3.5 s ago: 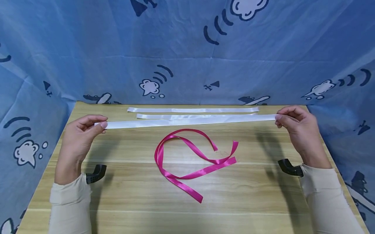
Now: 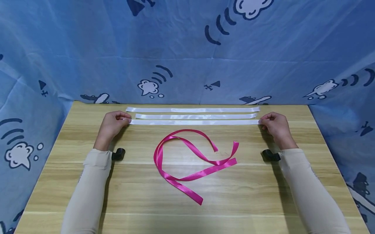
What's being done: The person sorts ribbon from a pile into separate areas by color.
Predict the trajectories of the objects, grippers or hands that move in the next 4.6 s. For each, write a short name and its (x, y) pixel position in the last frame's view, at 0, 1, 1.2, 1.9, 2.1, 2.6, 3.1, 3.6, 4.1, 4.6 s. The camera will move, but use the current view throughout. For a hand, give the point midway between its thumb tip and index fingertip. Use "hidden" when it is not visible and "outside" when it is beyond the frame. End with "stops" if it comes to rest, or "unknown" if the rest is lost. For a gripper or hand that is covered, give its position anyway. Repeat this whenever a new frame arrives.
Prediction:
white satin ribbon: (195, 122) (194, 128) (195, 128) (187, 126) stops
pink satin ribbon: (156, 151) (156, 151) (156, 151) (156, 151) (156, 151) (156, 151) (156, 151) (156, 151) (160, 143) (163, 144)
left hand: (137, 119) (129, 118) (127, 117) (131, 121) (134, 122) (146, 127) (158, 134) (166, 138) (169, 142) (168, 145)
right hand: (266, 120) (271, 117) (273, 117) (259, 110) (251, 111) (226, 116) (207, 121) (195, 127) (194, 132) (198, 135)

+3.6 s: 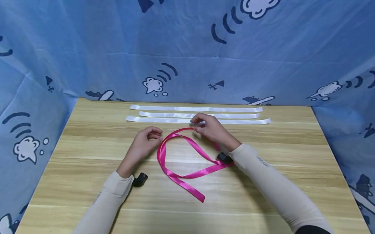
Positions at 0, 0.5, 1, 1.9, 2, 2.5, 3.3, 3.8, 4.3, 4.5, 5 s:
pink satin ribbon: (159, 150) (164, 141) (166, 142) (164, 142) (164, 142) (166, 141) (171, 136) (175, 135) (180, 134) (182, 133) (187, 131)
left hand: (169, 136) (172, 140) (171, 142) (168, 142) (168, 141) (167, 140) (159, 137) (155, 137) (150, 137) (146, 136) (136, 132)
right hand: (199, 126) (197, 131) (201, 133) (207, 130) (208, 129) (213, 128) (232, 125) (246, 123) (255, 122) (259, 122) (271, 123)

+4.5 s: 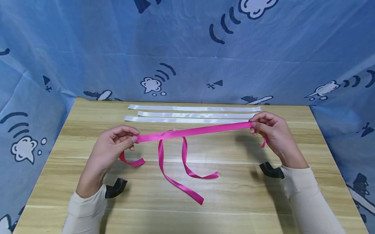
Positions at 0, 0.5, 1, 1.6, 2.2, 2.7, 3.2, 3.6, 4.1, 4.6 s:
pink satin ribbon: (180, 133) (185, 131) (187, 130) (187, 129) (187, 129) (187, 129) (187, 129) (187, 126) (188, 124) (191, 123)
left hand: (145, 136) (135, 133) (124, 129) (111, 129) (104, 127) (99, 127) (99, 125) (102, 122) (110, 119) (118, 118)
right hand: (257, 122) (269, 123) (275, 123) (281, 124) (287, 124) (289, 124) (289, 124) (284, 122) (280, 122) (277, 122)

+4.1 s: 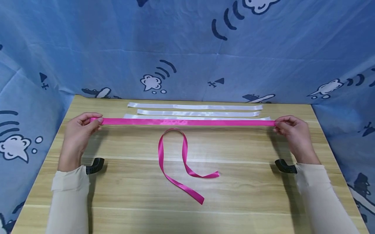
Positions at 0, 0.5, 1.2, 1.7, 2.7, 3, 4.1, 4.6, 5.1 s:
pink satin ribbon: (189, 123) (191, 123) (194, 125) (195, 125) (195, 126) (195, 126) (194, 131) stops
left hand: (109, 117) (117, 116) (124, 120) (126, 121) (123, 122) (118, 121) (112, 121) (127, 124) (148, 128)
right hand: (282, 121) (279, 121) (278, 125) (278, 126) (279, 125) (281, 123) (285, 118) (262, 118) (234, 118)

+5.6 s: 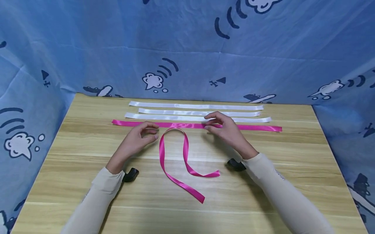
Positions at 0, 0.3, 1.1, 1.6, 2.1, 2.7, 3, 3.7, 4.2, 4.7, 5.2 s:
pink satin ribbon: (174, 129) (174, 129) (176, 131) (177, 135) (178, 139) (181, 140) (184, 138) (189, 132) (195, 130) (199, 129) (198, 129)
left hand: (165, 132) (171, 132) (177, 136) (178, 137) (176, 140) (175, 141) (172, 140) (161, 135) (152, 131) (141, 128) (129, 127)
right hand: (211, 123) (199, 127) (188, 133) (188, 135) (192, 138) (200, 136) (208, 133) (228, 128) (245, 125) (262, 125) (269, 124)

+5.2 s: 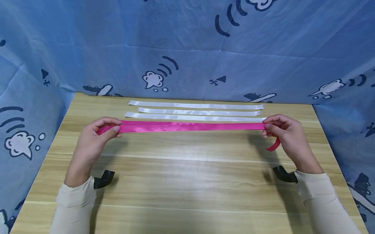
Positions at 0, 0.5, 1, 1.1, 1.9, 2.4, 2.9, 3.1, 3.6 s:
left hand: (128, 125) (117, 124) (108, 123) (107, 123) (108, 125) (118, 126) (123, 125) (124, 125) (126, 124)
right hand: (269, 123) (273, 123) (278, 124) (279, 124) (282, 128) (278, 131) stops

